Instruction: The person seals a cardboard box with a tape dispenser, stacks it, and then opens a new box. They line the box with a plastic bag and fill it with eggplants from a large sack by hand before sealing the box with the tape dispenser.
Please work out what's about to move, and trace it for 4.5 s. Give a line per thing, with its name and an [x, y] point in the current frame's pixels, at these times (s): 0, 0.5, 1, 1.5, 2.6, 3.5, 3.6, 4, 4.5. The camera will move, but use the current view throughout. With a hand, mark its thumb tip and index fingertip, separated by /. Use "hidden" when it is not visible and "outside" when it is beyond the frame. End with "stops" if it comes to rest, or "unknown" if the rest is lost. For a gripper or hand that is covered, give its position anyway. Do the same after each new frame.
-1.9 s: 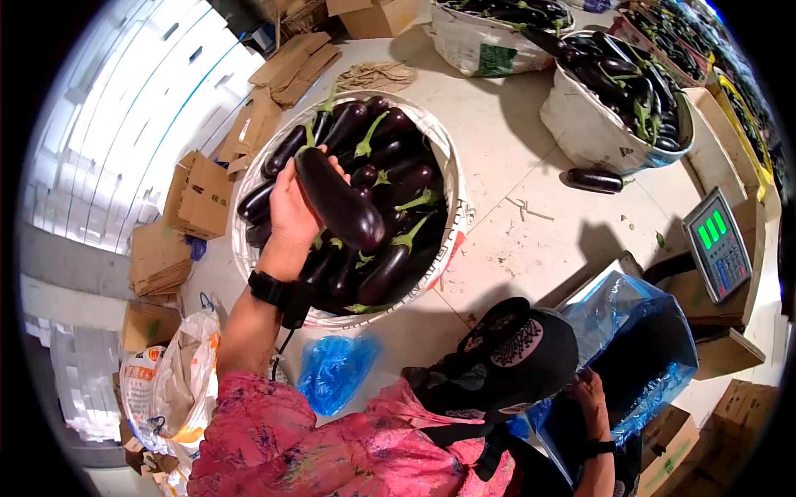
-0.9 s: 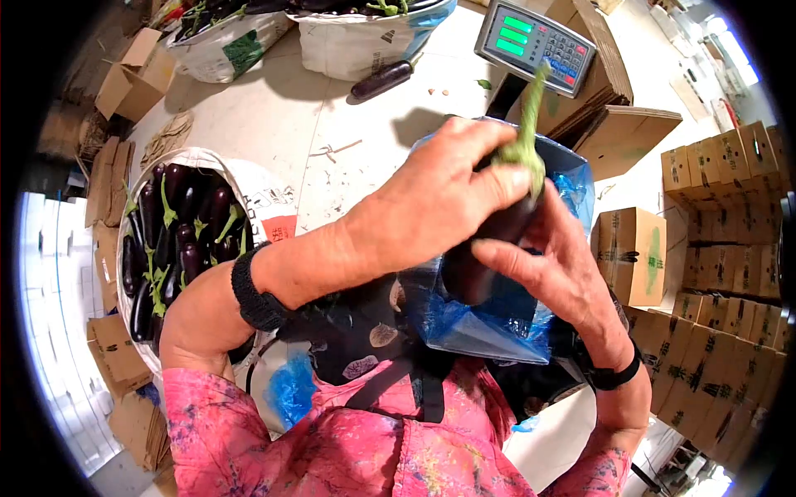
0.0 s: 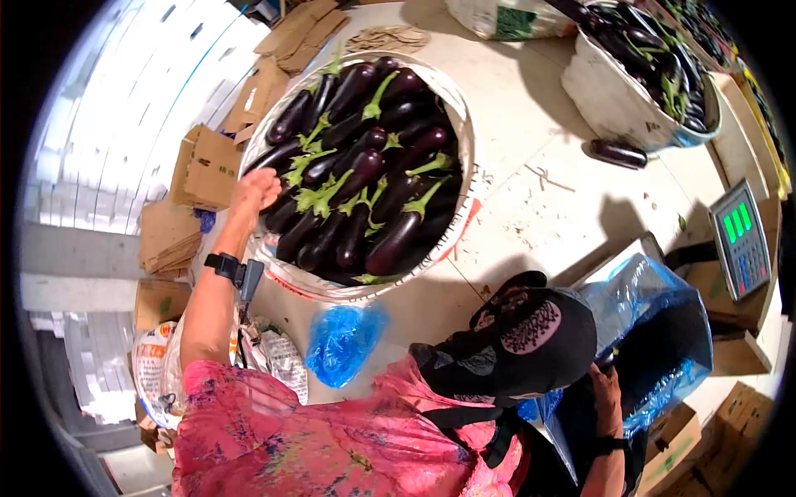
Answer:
purple eggplant: hidden [280, 209] [267, 178] [360, 160] [598, 384] hidden hidden hidden hidden
purple eggplant: hidden hidden hidden hidden hidden hidden hidden [311, 237] [351, 182]
left hand: [270, 176]/[274, 172] [299, 195]/[292, 173] [264, 148]/[267, 141] [316, 59]/[360, 47] [637, 365]/[630, 355] [689, 212]/[681, 189] [534, 127]/[532, 116] [329, 218]/[320, 190] [323, 167]/[315, 144]
right hand: [592, 363]/[594, 359] [588, 375]/[593, 373] [600, 379]/[601, 376] [618, 399]/[621, 387] [639, 424]/[648, 416] [638, 421]/[651, 409] [640, 419]/[651, 407] [604, 401]/[614, 384] [587, 411]/[595, 389]

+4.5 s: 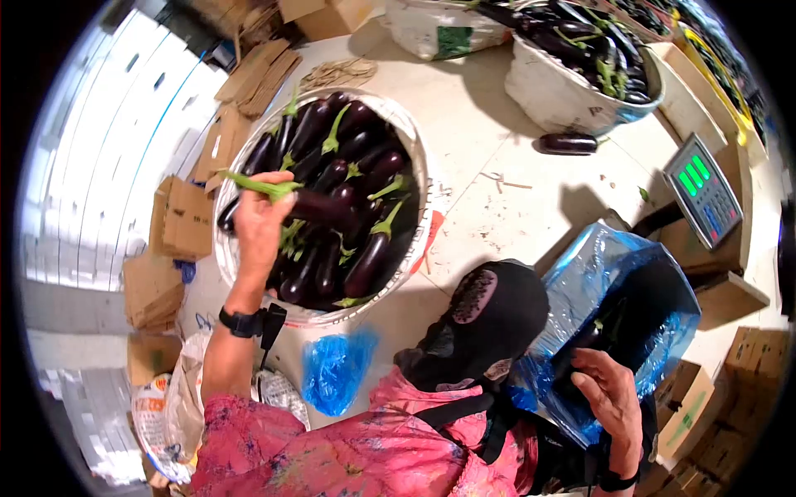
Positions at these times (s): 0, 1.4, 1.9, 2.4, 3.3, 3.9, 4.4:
purple eggplant: [317, 207] [609, 319] [589, 317] [586, 338] hidden hidden [589, 315]
purple eggplant: hidden hidden hidden hidden [284, 239] [353, 186] [671, 329]
left hand: [291, 197]/[282, 177] [502, 258]/[512, 251] [448, 266]/[452, 264] [436, 304]/[440, 301] [298, 235]/[292, 208] [284, 189]/[290, 181] [561, 433]/[583, 432]
right hand: [575, 378]/[580, 357] [616, 309]/[614, 306] [583, 325]/[586, 316] [548, 366]/[556, 375] [542, 354]/[542, 349] [601, 331]/[589, 334] [653, 362]/[644, 327]

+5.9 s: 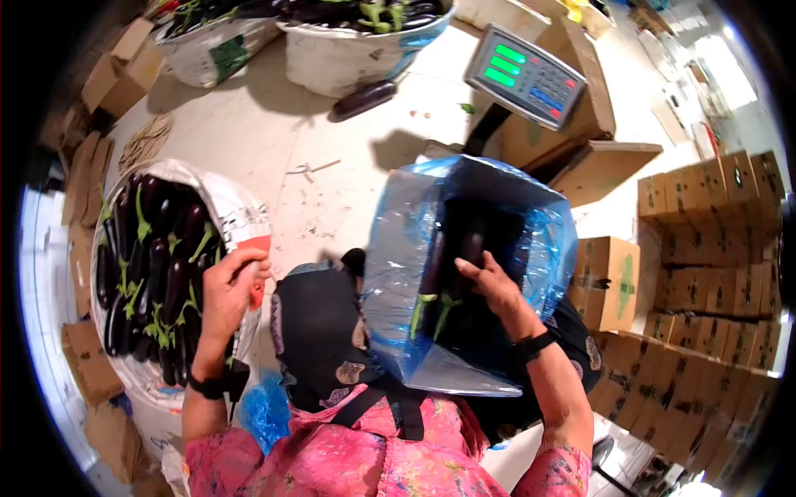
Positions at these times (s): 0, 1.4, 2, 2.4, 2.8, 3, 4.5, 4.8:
purple eggplant: hidden [208, 347] [208, 362] [173, 301] [452, 282] [494, 264] [487, 266] [499, 279]
left hand: [256, 264]/[265, 256] [205, 334]/[183, 317] [204, 343]/[205, 337] [178, 352]/[146, 264] [460, 323]/[502, 321] [509, 295]/[528, 295] [474, 319]/[474, 313] [499, 308]/[504, 300]
right hand: [459, 259]/[467, 252] [449, 287]/[459, 279] [460, 298]/[470, 289] [521, 271]/[530, 256] [526, 275]/[543, 256] [524, 277]/[542, 256] [530, 279]/[541, 257] [538, 278]/[546, 262]

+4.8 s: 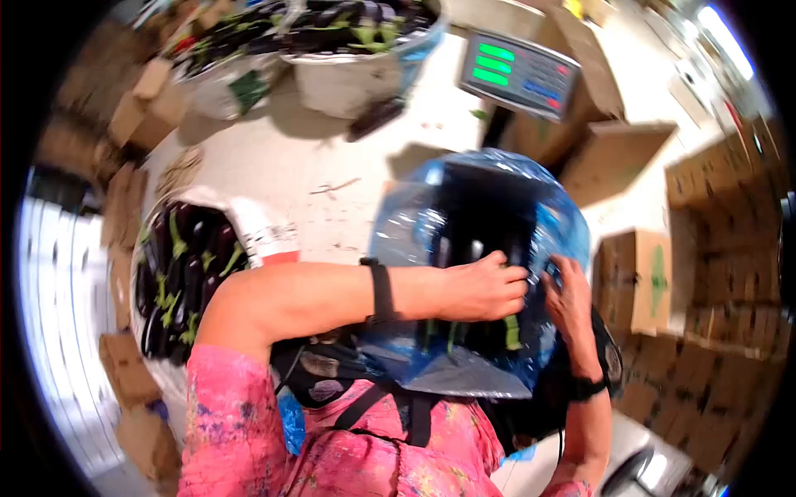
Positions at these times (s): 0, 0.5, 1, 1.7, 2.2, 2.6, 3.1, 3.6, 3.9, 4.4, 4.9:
purple eggplant: [507, 280] [198, 219] [233, 281] [243, 286] stops
purple eggplant: hidden hidden [181, 368] [179, 372] [157, 338] [157, 300] [182, 305] [234, 262] [313, 219] [326, 112] [340, 50]
left hand: [500, 308]/[505, 300] [119, 230]/[132, 214] [219, 313]/[213, 303] [188, 338]/[178, 329] [144, 338]/[145, 333] [129, 298]/[136, 283] [152, 293]/[161, 278] [204, 262]/[210, 256] [280, 210]/[285, 211] [287, 127]/[289, 126] [303, 66]/[310, 65]
right hand: [547, 277]/[555, 259] [548, 256]/[554, 239] [466, 279]/[463, 265] [472, 296]/[469, 278] [483, 297]/[475, 284] [477, 323]/[472, 307] [468, 339]/[465, 322] [468, 341]/[465, 321] [473, 336]/[473, 316] [468, 326]/[470, 308] [481, 306]/[482, 291]

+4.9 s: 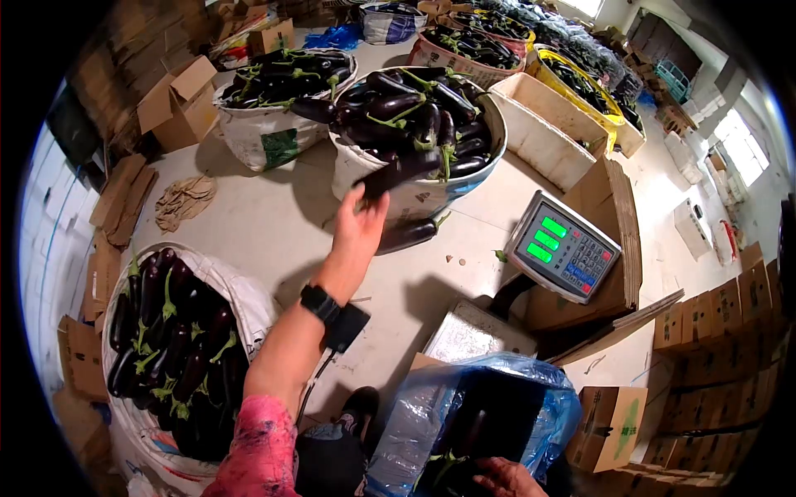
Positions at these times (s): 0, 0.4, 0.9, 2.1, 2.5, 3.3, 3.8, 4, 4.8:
purple eggplant: [400, 173] [404, 130] stops
purple eggplant: [156, 333] [156, 333] [156, 333] [166, 339] [175, 361] [220, 311] stops
purple eggplant: [150, 293] [150, 293] [150, 293] [150, 293] [150, 293] [157, 313] [439, 457] [493, 429] [494, 438]
left hand: [359, 184]/[366, 182] [400, 199]/[402, 199] [331, 258]/[335, 250] [170, 343]/[158, 324] [140, 319]/[140, 308] [141, 339]/[164, 327] [423, 476]/[433, 473] [500, 444]/[490, 433] [496, 450]/[509, 423]
right hand: [477, 477]/[480, 464] [473, 477]/[475, 464] [449, 482]/[451, 469] [442, 479]/[442, 470] [420, 480]/[424, 472] [453, 476]/[456, 464] [510, 470]/[518, 455] [513, 469]/[522, 452] [512, 471]/[518, 457]

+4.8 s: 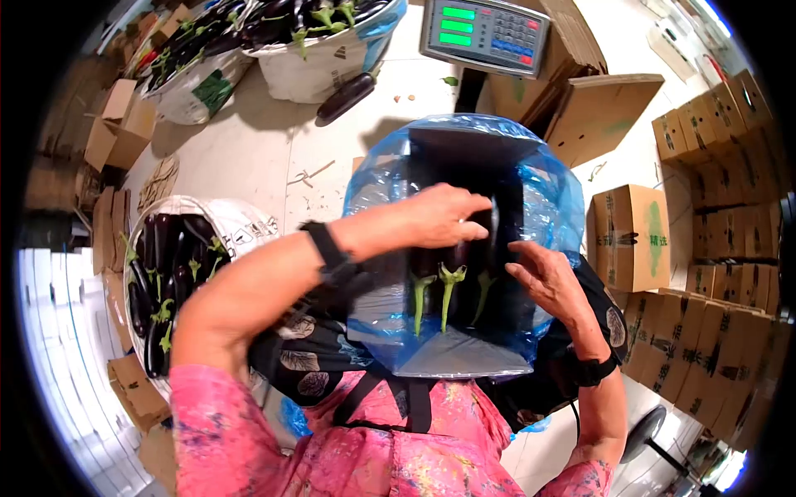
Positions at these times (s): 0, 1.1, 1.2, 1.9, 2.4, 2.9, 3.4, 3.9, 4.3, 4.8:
purple eggplant: [231, 290] [231, 290] [231, 290] [231, 290] [230, 288] [180, 271] [431, 289] [489, 286] [498, 267] [493, 268]
left hand: [477, 239]/[485, 206] [421, 129]/[435, 100] [423, 125]/[432, 100] [154, 259]/[159, 253] [240, 331]/[237, 307] [136, 291]/[144, 281] [442, 201]/[428, 236] [514, 227]/[484, 250] [374, 146]/[383, 156] [190, 347]/[196, 349]
right hand: [511, 266]/[514, 248] [573, 201]/[566, 197] [565, 203]/[558, 199] [514, 218]/[510, 219] [474, 254]/[475, 250] [487, 264]/[486, 259] [524, 276]/[520, 267] [506, 280]/[506, 259] [491, 267]/[486, 240] [490, 264]/[485, 237]

